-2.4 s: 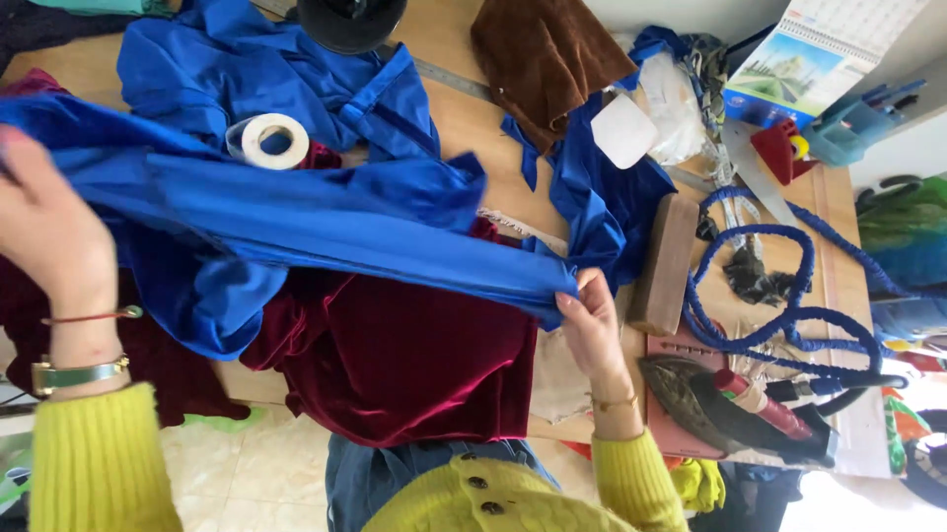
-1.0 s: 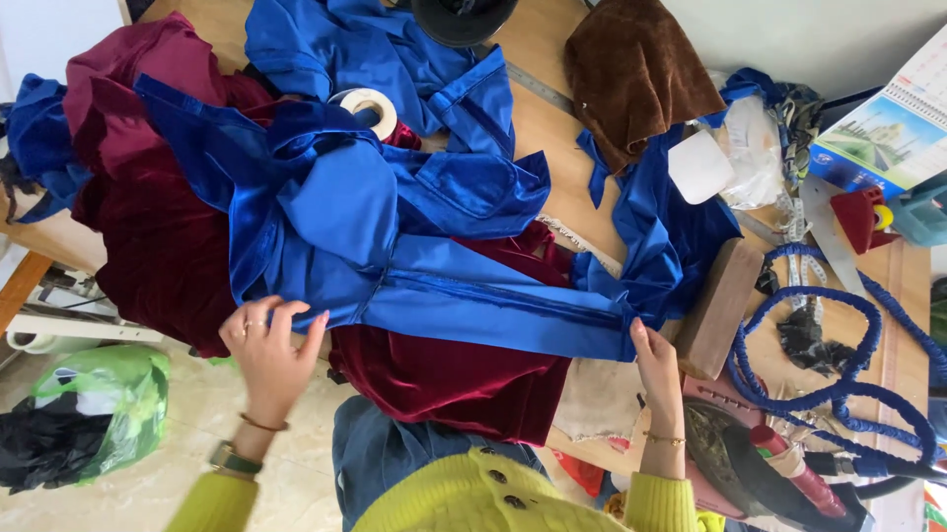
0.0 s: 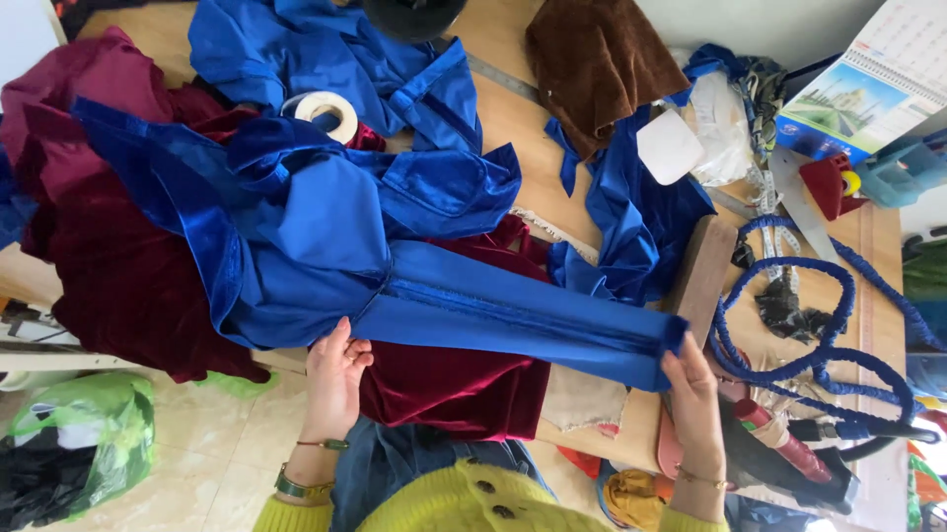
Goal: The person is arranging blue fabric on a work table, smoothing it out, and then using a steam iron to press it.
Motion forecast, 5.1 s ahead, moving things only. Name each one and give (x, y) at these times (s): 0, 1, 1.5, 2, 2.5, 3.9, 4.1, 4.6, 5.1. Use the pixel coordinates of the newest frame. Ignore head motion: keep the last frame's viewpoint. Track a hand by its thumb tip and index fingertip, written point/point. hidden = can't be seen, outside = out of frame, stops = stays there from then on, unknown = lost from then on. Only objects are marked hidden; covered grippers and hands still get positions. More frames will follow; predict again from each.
blue velvet jacket: (348, 244) (345, 257) (356, 246) (358, 243) (360, 241) (322, 255) stops
blue fabric scrap: (618, 248) (618, 248) (618, 248) (618, 248) (618, 248) (638, 262) (589, 240) (582, 137) (643, 128)
left hand: (347, 325)/(339, 340) (369, 333)/(366, 356) (436, 344)/(413, 294) (499, 368)/(488, 327) (511, 363)/(507, 323) (604, 261)/(595, 152) (591, 200)/(591, 195) (572, 41)/(565, 66) outside
right hand: (665, 360)/(675, 325) (406, 245)/(411, 243) (535, 312)/(547, 287) (593, 318)/(598, 323) (516, 370)/(520, 326) (581, 201)/(577, 201) (605, 181)/(614, 175) (637, 240)/(640, 207) (691, 264)/(722, 222)

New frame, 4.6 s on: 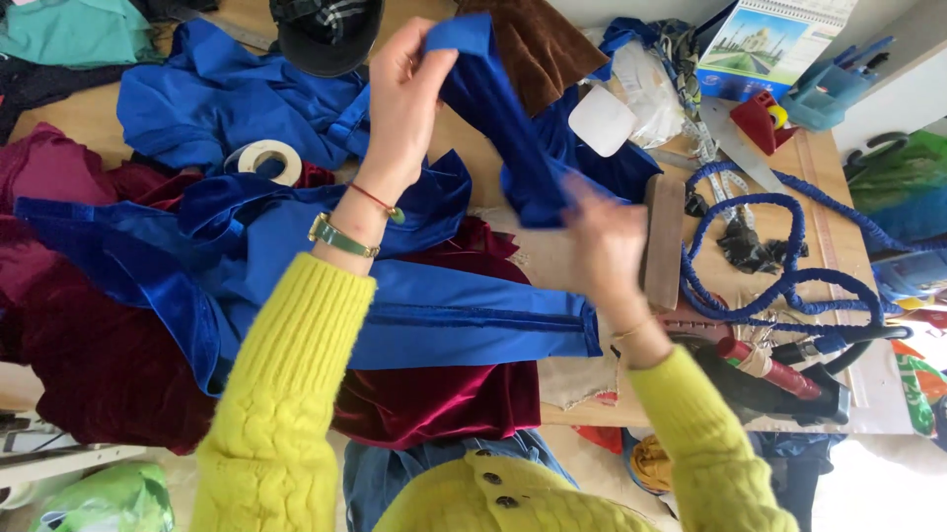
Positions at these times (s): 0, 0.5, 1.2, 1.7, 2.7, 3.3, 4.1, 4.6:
blue fabric scrap: (506, 126) (555, 104) (503, 193) (466, 266) (468, 273) (466, 295) (460, 286) (456, 283)
left hand: (457, 39)/(459, 63) outside (349, 132)/(353, 144) (380, 282)/(354, 248) (361, 242)/(360, 264) (358, 321)/(346, 304) (451, 357)/(425, 309) (435, 361)/(415, 319)
right hand: (580, 208)/(574, 177) (627, 218)/(646, 173) (624, 217)/(629, 203) (556, 311)/(551, 296) (550, 323)/(549, 312) (534, 365)/(529, 347) (497, 289)/(499, 269) (486, 367)/(478, 325)

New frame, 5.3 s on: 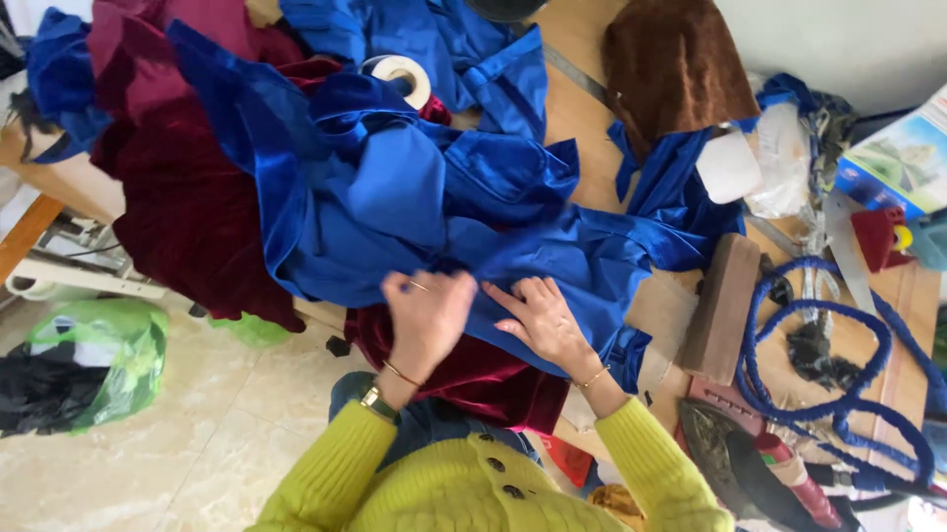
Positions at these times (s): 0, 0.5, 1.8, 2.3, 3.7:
steam iron with red handle: (769, 485) (769, 485) (769, 485) (757, 466) (556, 325)
left hand: (474, 289)/(466, 294) (456, 281)/(461, 268) (522, 346)/(519, 291) (544, 374)/(558, 321) (453, 305)/(450, 301)
right hand: (494, 328)/(494, 295) (481, 324)/(471, 283) (584, 372)/(597, 332) (752, 459)/(771, 456) (523, 333)/(555, 300)

